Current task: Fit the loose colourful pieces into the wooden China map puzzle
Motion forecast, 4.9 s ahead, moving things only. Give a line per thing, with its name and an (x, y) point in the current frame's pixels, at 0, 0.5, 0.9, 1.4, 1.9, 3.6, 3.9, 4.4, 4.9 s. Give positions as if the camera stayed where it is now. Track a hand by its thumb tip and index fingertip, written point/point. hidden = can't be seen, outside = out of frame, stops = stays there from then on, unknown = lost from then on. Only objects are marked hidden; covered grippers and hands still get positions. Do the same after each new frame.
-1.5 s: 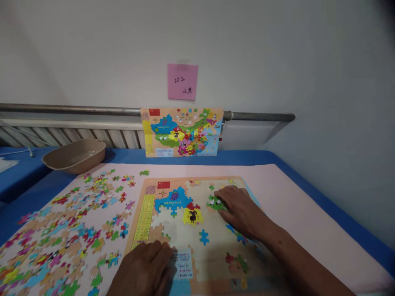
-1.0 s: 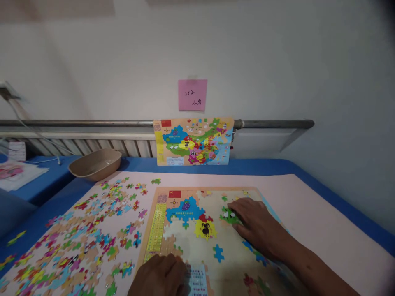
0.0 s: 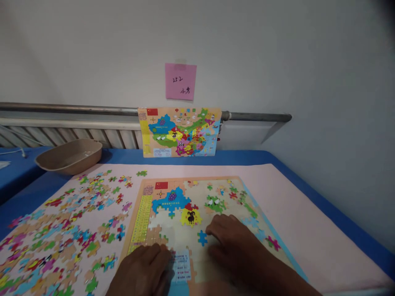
blue jigsaw piece: (202, 238) (201, 237) (201, 239) (199, 240) (171, 218) (149, 239) (149, 236) (151, 237) (164, 208)
left hand: (162, 264)/(172, 258) (156, 266)/(167, 261) (158, 268)/(169, 263) (162, 265)/(171, 261) (164, 261)/(168, 263) (156, 233)/(149, 240) (155, 234)/(147, 244) (156, 233)/(151, 245) (159, 242)/(160, 247)
right hand: (218, 243)/(207, 237) (213, 240)/(204, 239) (215, 241)/(205, 240) (213, 245)/(204, 243) (179, 222)/(176, 219) (167, 235)/(158, 236) (165, 235)/(159, 239) (162, 234)/(159, 239) (172, 213)/(169, 213)

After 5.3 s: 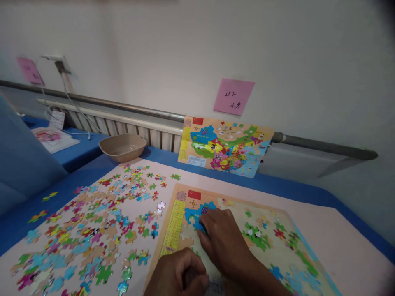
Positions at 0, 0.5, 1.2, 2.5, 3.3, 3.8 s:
left hand: (203, 280)/(203, 282) (204, 282)/(203, 282) (191, 275)/(200, 274) (185, 273)/(197, 269) (185, 275)/(196, 270) (188, 274)/(198, 273)
right hand: (201, 230)/(201, 231) (201, 228)/(201, 229) (223, 239)/(209, 228) (216, 244)/(197, 226) (210, 239)/(196, 224) (213, 240)/(199, 231)

